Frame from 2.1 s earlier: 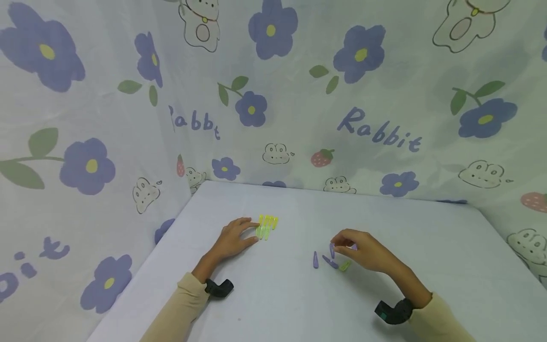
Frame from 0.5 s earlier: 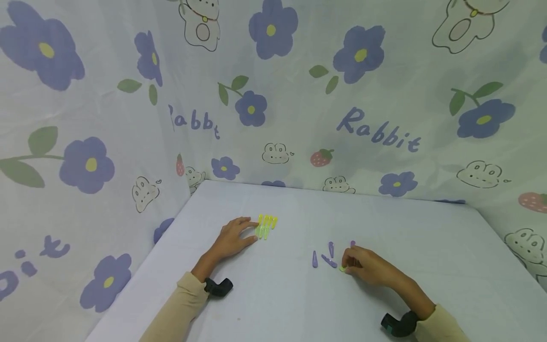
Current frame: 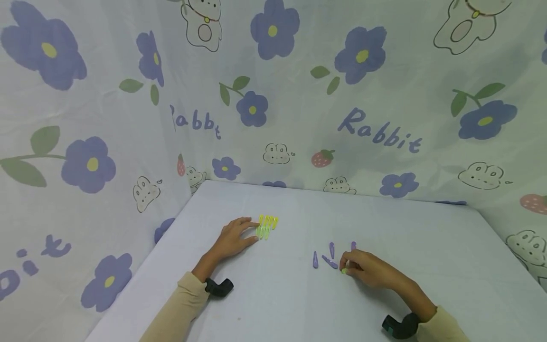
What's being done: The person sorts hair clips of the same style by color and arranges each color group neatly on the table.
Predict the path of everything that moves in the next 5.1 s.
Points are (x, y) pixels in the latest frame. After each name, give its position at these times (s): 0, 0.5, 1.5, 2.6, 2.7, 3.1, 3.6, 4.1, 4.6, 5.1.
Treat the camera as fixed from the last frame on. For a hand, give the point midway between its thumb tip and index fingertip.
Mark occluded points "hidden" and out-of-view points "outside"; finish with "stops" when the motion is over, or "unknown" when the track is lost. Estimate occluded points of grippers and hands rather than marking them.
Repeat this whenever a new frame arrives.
light green hair clip: (344, 271) (347, 256) (343, 257) (330, 249) (325, 248) (305, 241) (283, 233) (274, 231) stops
right hand: (342, 274) (341, 260) (339, 263) (324, 255) (319, 254) (297, 246) (276, 238) (267, 235) stops

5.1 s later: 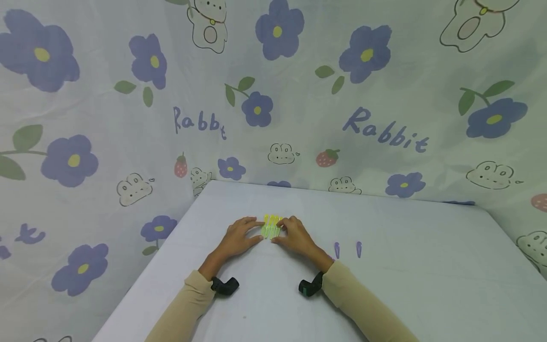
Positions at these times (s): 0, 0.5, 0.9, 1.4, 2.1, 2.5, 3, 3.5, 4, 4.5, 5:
left hand: (257, 232) (257, 233) (257, 233) (257, 232) (257, 232) (257, 232) (257, 232) (257, 231) (256, 222) (299, 224) (330, 241)
right hand: (269, 236) (269, 237) (269, 236) (269, 236) (269, 236) (269, 235) (269, 235) (272, 233) (302, 231) (343, 228) (361, 239)

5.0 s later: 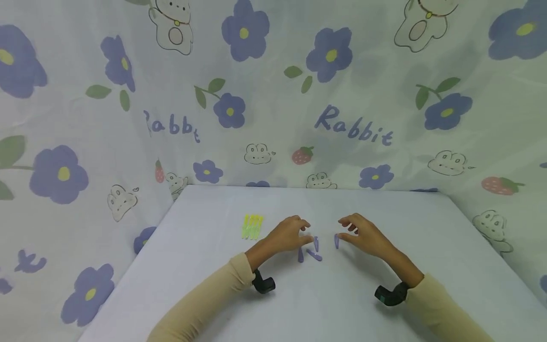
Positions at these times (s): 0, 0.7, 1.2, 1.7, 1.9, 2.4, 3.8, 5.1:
purple hair clip: (316, 243) (316, 243) (316, 243) (316, 243) (316, 243) (316, 243) (316, 242) (250, 222)
purple hair clip: (337, 241) (337, 240) (337, 240) (336, 241) (336, 241) (335, 241) (333, 241) (282, 227)
left hand: (307, 235) (314, 246) (315, 248) (315, 247) (315, 247) (315, 248) (315, 247) (247, 227)
right hand: (336, 231) (335, 242) (334, 243) (332, 244) (332, 244) (331, 245) (330, 244) (277, 231)

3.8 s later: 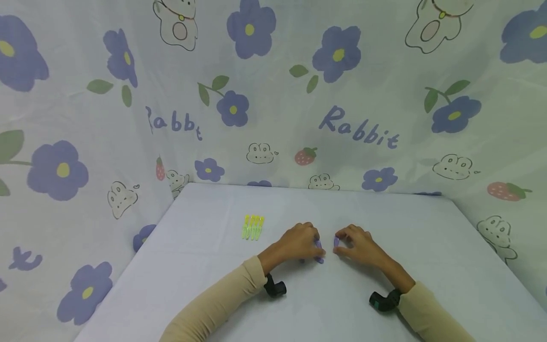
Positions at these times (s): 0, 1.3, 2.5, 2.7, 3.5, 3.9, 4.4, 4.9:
purple hair clip: (318, 244) (252, 223) (239, 239) stops
purple hair clip: (336, 243) (285, 229) (247, 240) stops
left hand: (317, 249) (249, 228) (235, 243) stops
right hand: (332, 246) (279, 232) (240, 243) stops

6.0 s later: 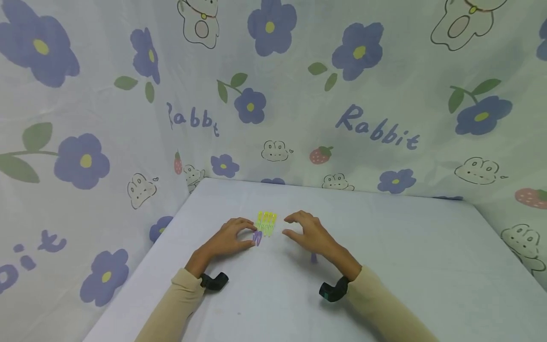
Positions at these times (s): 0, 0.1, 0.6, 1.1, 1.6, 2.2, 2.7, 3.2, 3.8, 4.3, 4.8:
purple hair clip: (329, 257) (329, 257) (329, 257) (329, 257) (330, 253) hidden hidden (337, 245) (333, 245) stops
right hand: (279, 229) (288, 230) (326, 245) (330, 257) (327, 264) (330, 263) (331, 260) (331, 250) stops

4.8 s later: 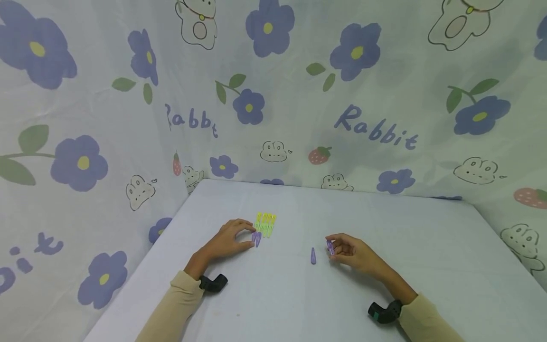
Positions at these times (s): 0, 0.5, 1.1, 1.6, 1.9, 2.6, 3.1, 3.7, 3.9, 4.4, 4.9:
purple hair clip: (330, 247) (330, 248) (328, 250) (328, 252) (326, 252) (316, 245) (301, 241) (283, 236) (277, 235) (267, 239) (263, 239)
right hand: (326, 252) (326, 253) (325, 254) (324, 255) (322, 256) (311, 251) (295, 246) (277, 240) (271, 240) (260, 242) (257, 242)

